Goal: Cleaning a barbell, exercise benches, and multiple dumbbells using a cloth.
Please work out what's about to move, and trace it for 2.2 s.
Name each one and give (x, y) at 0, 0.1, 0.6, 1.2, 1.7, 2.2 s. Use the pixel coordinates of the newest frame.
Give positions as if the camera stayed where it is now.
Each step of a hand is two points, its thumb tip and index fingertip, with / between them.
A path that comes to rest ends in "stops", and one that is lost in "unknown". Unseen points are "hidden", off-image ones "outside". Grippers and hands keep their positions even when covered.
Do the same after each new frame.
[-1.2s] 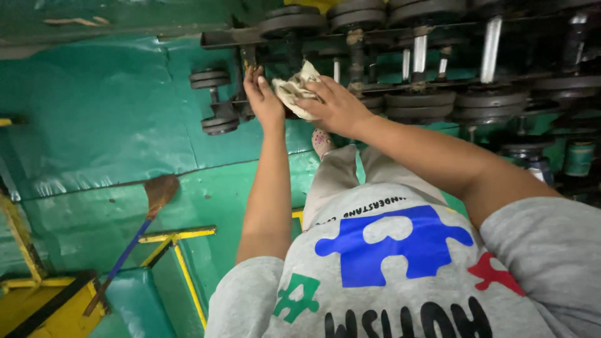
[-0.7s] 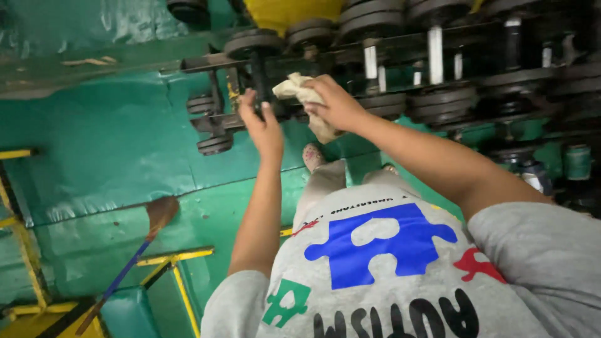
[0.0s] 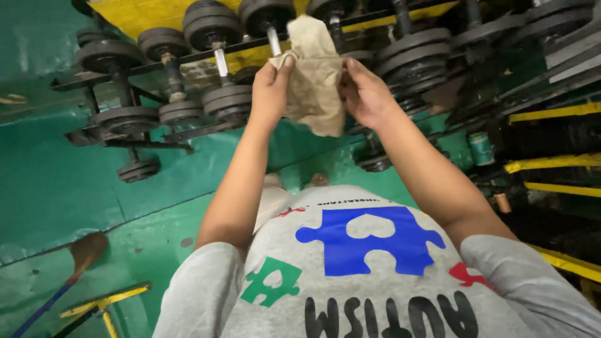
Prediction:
beige cleaning cloth: (313, 80) (315, 79) (282, 54) (283, 66) (354, 127) (437, 167)
left hand: (292, 62)/(296, 64) (294, 60)/(299, 58) (247, 57)/(243, 52) (266, 98)/(260, 63) (329, 138)/(341, 101) (419, 186)/(443, 146)
right hand: (351, 59)/(329, 61) (354, 63)/(339, 64) (302, 60)/(309, 46) (294, 74)/(303, 60) (371, 140)/(370, 134) (445, 177)/(449, 172)

